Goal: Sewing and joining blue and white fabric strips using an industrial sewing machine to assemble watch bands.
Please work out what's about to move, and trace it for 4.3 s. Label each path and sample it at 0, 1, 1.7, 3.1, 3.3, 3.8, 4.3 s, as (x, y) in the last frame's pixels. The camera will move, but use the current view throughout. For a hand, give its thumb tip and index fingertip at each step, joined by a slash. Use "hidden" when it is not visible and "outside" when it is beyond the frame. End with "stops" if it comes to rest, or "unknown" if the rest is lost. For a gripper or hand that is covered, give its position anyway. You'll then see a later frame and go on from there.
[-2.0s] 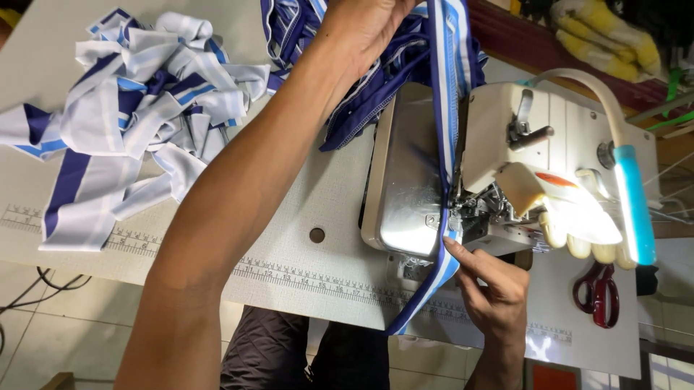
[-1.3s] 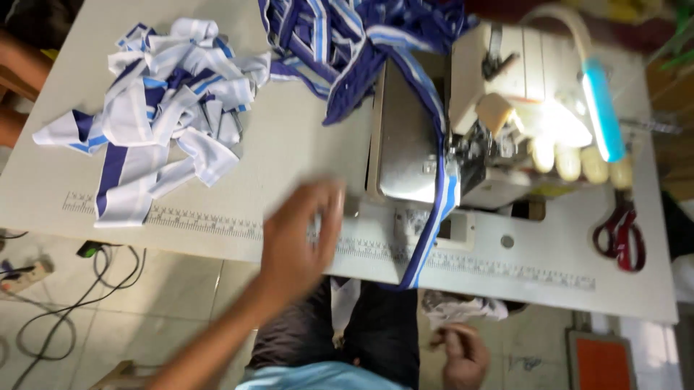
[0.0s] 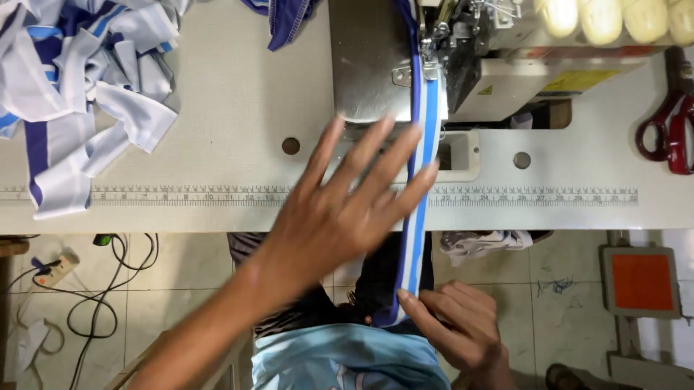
blue and white striped fabric strip: (427, 125) (426, 122) (424, 131) (419, 133) (420, 127) (426, 118) (414, 63)
left hand: (389, 190)/(425, 171) (409, 229)/(388, 209) (402, 192)/(420, 166) (413, 223)/(388, 201) (415, 225)/(392, 199) (390, 132)/(414, 126) (393, 108)/(412, 97)
right hand: (416, 335)/(404, 296) (424, 172)/(420, 166) (421, 228)/(416, 230) (433, 222)/(430, 229) (425, 227)/(423, 237) (446, 214)/(430, 218) (437, 106)/(439, 102)

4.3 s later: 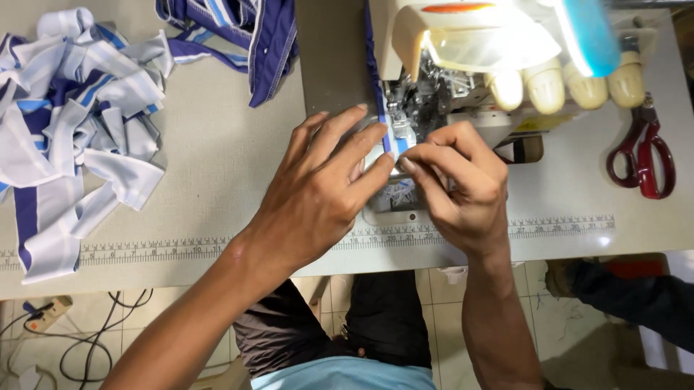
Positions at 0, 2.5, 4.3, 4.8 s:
blue and white striped fabric strip: (385, 114) hidden (31, 211) (87, 276)
red-handled scissors: (643, 132) (643, 132) hidden (405, 309)
right hand: (407, 158)/(409, 154) (470, 220)/(470, 213) unknown

